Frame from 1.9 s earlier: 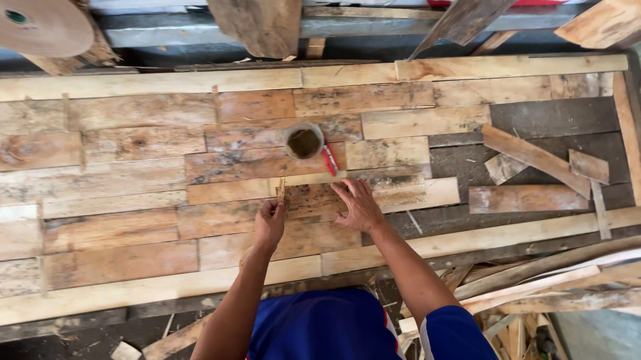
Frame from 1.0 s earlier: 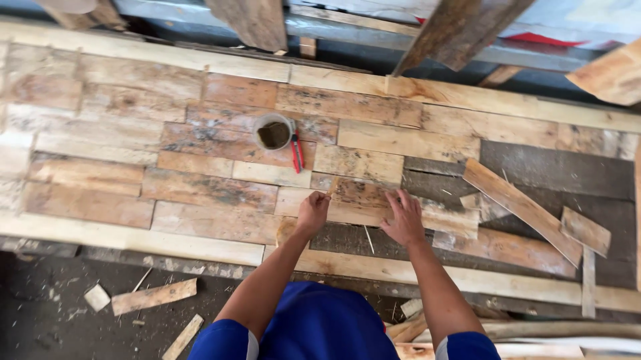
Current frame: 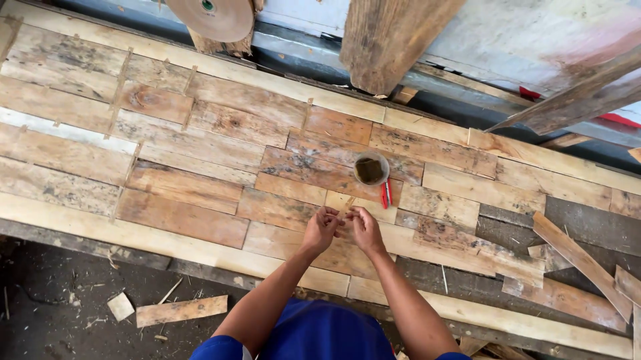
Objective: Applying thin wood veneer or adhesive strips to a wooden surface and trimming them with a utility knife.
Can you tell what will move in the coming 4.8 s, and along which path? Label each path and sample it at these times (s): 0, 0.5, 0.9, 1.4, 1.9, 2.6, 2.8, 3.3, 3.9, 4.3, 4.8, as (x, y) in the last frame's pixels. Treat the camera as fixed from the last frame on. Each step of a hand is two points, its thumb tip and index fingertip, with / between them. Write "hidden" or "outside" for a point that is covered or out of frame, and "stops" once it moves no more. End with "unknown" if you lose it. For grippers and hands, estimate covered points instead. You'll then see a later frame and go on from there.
brown paper tape strip: (346, 208) (335, 203) (341, 199) (365, 176) (370, 168) (369, 169) (369, 171) (349, 186) (345, 179) (344, 188) (337, 195)
left hand: (339, 217)/(338, 215) (326, 209)/(327, 211) (335, 205)/(334, 212) (348, 191)/(346, 197) (359, 179)/(355, 191) (358, 177)/(350, 190) (355, 178)/(348, 192) (342, 192)/(333, 207) (333, 193)/(330, 205) (331, 200)/(331, 210) (322, 208)/(322, 217)
right hand: (354, 216)/(349, 210) (333, 205)/(332, 210) (344, 198)/(345, 197) (358, 183)/(365, 178) (369, 169)/(388, 160) (358, 176)/(389, 168) (359, 175)/(389, 167) (362, 174)/(389, 168) (374, 170)/(377, 176) (356, 179)/(353, 180) (353, 178)/(354, 176)

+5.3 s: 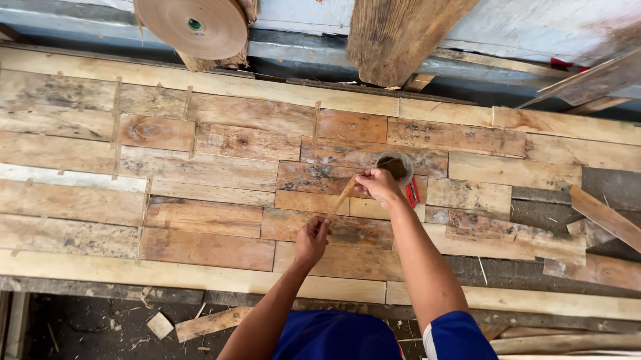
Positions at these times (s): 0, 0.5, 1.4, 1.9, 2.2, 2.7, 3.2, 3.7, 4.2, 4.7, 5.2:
brown paper tape strip: (342, 198) (318, 185) (306, 168) (305, 168) (305, 167) (305, 167) (303, 179) (303, 184) stops
left hand: (328, 220)/(329, 227) (308, 208)/(312, 212) (304, 189)/(308, 199) (303, 188)/(305, 197) (304, 188)/(306, 196) (298, 178)/(291, 179) (292, 173)/(298, 150) (292, 173)/(297, 156) stops
right hand: (357, 176)/(357, 178) (327, 160)/(332, 163) (310, 141)/(314, 142) (309, 141)/(312, 142) (309, 141)/(312, 142) (308, 141)/(312, 140) (310, 141)/(314, 135) (308, 142)/(320, 144) stops

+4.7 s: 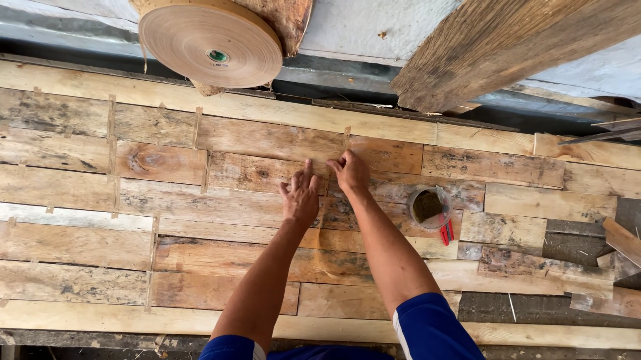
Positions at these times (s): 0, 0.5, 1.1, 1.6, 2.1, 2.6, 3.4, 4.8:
left hand: (310, 195)/(316, 177) (307, 193)/(315, 178) (308, 193)/(314, 174) (308, 195)/(314, 175) (313, 192)/(318, 178) (324, 222)/(315, 221) (326, 221)/(323, 229) (327, 218)/(323, 226)
right hand: (327, 161)/(342, 165) (325, 165)/(342, 165) (325, 170)/(341, 162) (326, 170)/(340, 162) (326, 171)/(340, 162) (323, 172)/(339, 163) (324, 174)/(339, 164) (320, 195)/(336, 162)

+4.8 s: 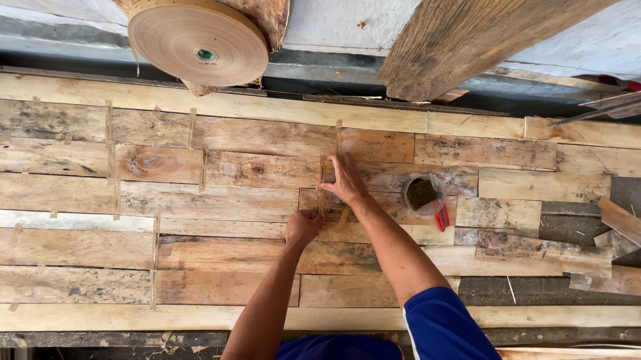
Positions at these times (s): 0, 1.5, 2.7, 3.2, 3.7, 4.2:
left hand: (324, 214)/(320, 223) (332, 212)/(326, 216) (311, 210)/(308, 205) (309, 206)/(306, 200) stops
right hand: (316, 191)/(330, 158) (315, 193)/(334, 170) (329, 183)/(334, 179) (322, 174)/(339, 169) (320, 176)/(343, 161) (319, 169)/(343, 161)

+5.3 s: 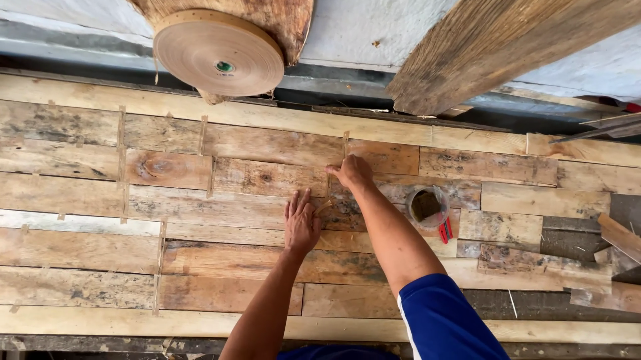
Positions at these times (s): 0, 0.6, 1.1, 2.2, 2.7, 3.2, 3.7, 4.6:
brown paper tape strip: (322, 208) (323, 208) (311, 208) (369, 262) (386, 257) (420, 220) (421, 206) (402, 199)
plastic cup with wet sponge: (428, 206) (428, 206) (428, 206) (428, 206) (428, 206) (428, 206) (428, 206) (401, 211)
left hand: (315, 218)/(314, 212) (315, 217)/(313, 212) (310, 216)/(306, 209) (353, 278)/(353, 280) (382, 262)/(383, 264) (401, 236)/(399, 236) (408, 213)/(404, 211) (386, 218)/(383, 215)
right hand: (324, 171)/(349, 173) (327, 188)/(345, 184) (332, 202)/(340, 192) (372, 257)/(371, 259) (392, 250)/(391, 249) (435, 210)/(437, 210) (433, 202)/(443, 192) (398, 214)/(409, 205)

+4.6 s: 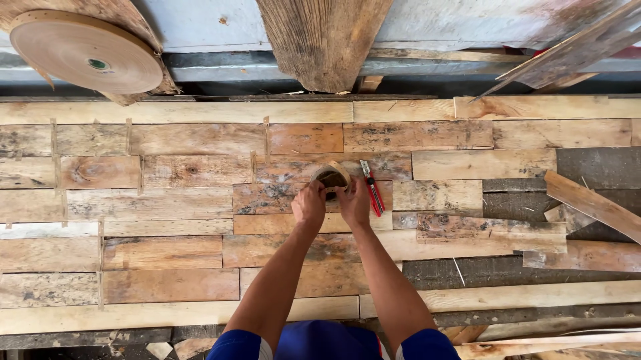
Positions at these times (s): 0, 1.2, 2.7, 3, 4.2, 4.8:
brown paper tape strip: (339, 170) (335, 168) (324, 187) (316, 204) (315, 212) (308, 214)
left hand: (323, 190)/(321, 188) (322, 185)/(318, 185) (315, 206)/(308, 196) (295, 229)/(292, 219) (287, 251)/(285, 244) (282, 253)/(282, 248)
right hand: (336, 186)/(348, 176) (328, 184)/(347, 179) (329, 184)/(347, 184) (331, 181)/(355, 180) (347, 171)/(354, 171) (331, 176)/(336, 177)

